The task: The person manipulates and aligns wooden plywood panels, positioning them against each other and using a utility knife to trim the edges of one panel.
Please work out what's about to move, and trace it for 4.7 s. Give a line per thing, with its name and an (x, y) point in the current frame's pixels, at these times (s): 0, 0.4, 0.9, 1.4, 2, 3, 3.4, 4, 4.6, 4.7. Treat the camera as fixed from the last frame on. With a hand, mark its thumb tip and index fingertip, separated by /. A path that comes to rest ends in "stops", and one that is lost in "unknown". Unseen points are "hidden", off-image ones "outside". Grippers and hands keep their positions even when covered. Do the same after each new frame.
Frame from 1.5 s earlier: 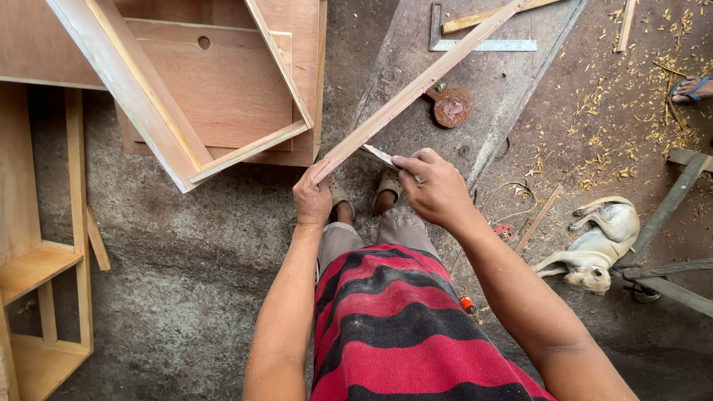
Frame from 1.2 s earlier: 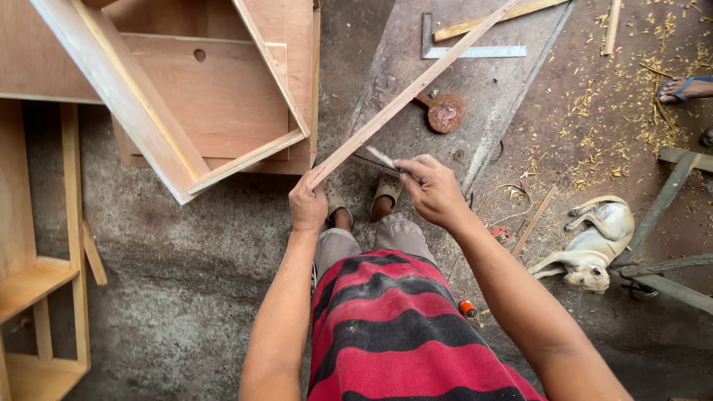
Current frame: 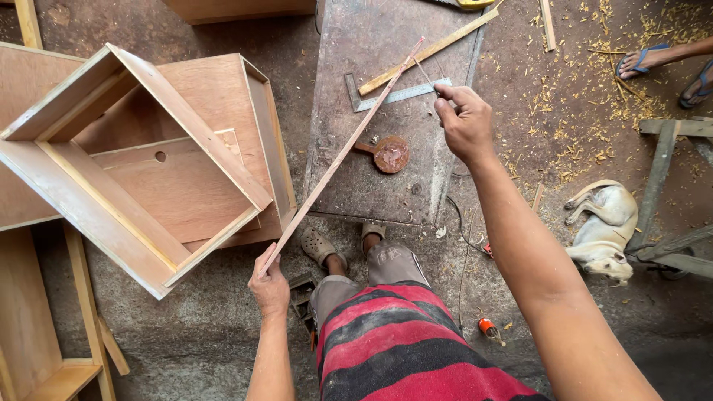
utility knife with dark handle: (436, 90) (443, 78) (458, 54) (437, 85) (420, 105) (440, 72) (460, 59) (448, 81) (410, 118) (405, 132)
right hand: (438, 102)/(437, 86) (445, 87)/(447, 68) (462, 65)/(460, 48) (452, 92)/(445, 85) (430, 115)/(422, 103) (448, 84)/(445, 69) (471, 63)/(468, 52) (451, 78)/(442, 74) (413, 131)/(411, 118) (415, 142)/(413, 130)

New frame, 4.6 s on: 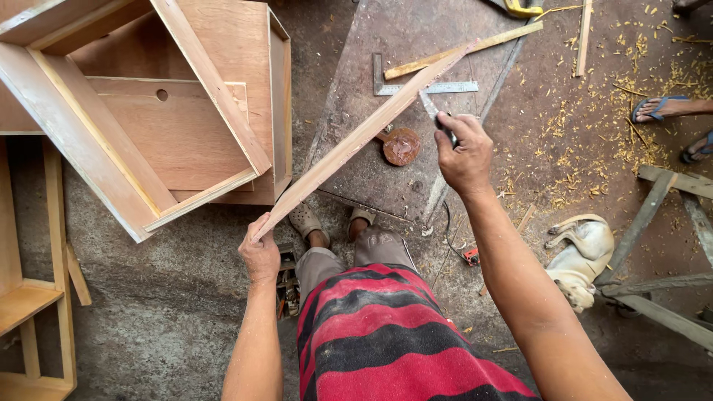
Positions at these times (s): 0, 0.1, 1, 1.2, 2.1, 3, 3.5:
thin plywood panel: (362, 135) (363, 130) (373, 125) (372, 119) (370, 124) (375, 123) (342, 109)
utility knife with dark handle: (437, 117) (427, 130) (378, 151) (380, 149) (382, 159) (430, 187) (432, 236)
left hand: (269, 223)/(267, 214) (268, 221)/(267, 212) (270, 218)/(269, 211) (268, 217)/(267, 208) (268, 214)/(266, 205) (287, 210)/(282, 197) (258, 156)/(259, 153)
right hand: (436, 131)/(437, 117) (435, 143)/(436, 130) (385, 165)/(385, 146) (380, 163)/(382, 143) (389, 173)/(384, 154) (432, 197)/(431, 182) (434, 248)/(433, 236)

